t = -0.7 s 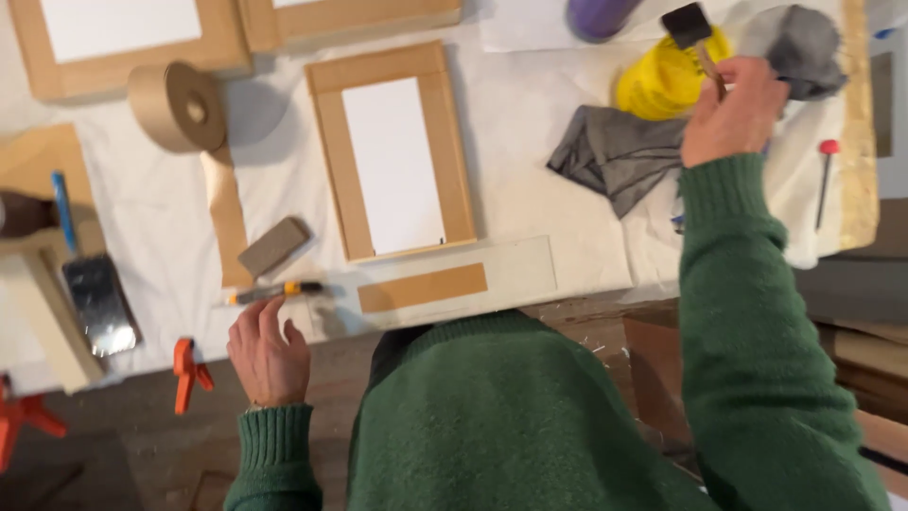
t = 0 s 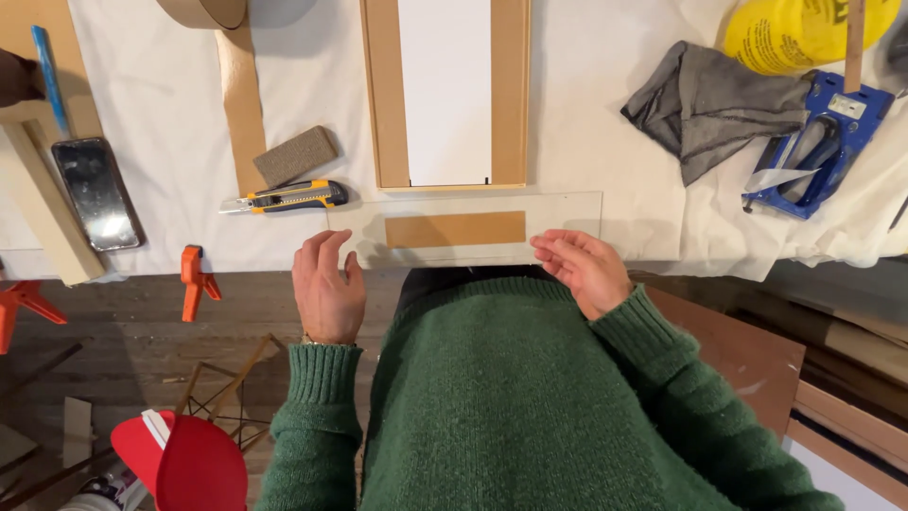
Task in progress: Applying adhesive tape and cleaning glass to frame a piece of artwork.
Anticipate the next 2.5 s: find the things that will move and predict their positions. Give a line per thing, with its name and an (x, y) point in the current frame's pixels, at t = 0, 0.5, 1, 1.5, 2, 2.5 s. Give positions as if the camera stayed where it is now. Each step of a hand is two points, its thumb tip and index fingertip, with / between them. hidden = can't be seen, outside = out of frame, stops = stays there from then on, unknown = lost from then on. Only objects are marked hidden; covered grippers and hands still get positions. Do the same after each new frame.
cut strip of brown paper tape: (455, 229) (455, 229) (467, 232) (453, 232) (470, 167) (471, 169)
left hand: (352, 257)/(345, 233) (352, 252)/(344, 230) (352, 251)/(347, 229) (400, 274)/(384, 236) (363, 182)/(362, 179) (363, 179)/(344, 164)
right hand: (561, 242)/(548, 238) (547, 245)/(543, 241) (536, 247)/(537, 234) (489, 231)/(483, 226) (525, 164)/(529, 159) (530, 165)/(534, 161)

